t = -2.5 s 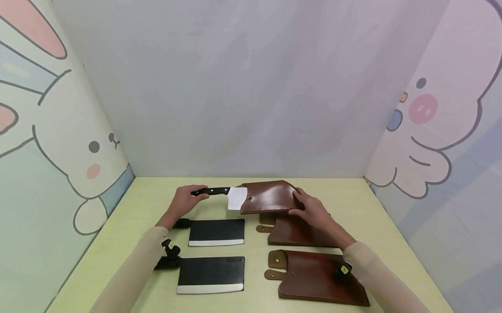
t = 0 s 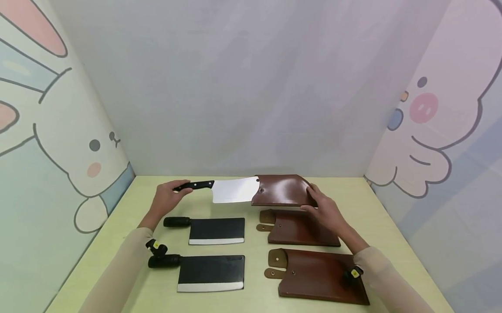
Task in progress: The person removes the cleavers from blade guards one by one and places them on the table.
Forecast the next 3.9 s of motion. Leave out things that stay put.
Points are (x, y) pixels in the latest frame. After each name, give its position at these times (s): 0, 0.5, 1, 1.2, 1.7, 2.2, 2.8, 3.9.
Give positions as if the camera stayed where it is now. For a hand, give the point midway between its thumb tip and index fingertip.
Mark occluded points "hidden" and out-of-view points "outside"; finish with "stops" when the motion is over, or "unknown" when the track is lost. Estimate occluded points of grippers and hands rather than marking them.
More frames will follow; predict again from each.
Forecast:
silver cleaver with black handle: (224, 190) (220, 190) (215, 191) (212, 190) (209, 193) (210, 197) (209, 199) (209, 203)
left hand: (188, 187) (184, 186) (179, 186) (176, 186) (174, 187) (176, 188) (176, 191) (177, 197)
right hand: (306, 198) (308, 197) (312, 198) (314, 197) (316, 196) (314, 195) (312, 196) (310, 200)

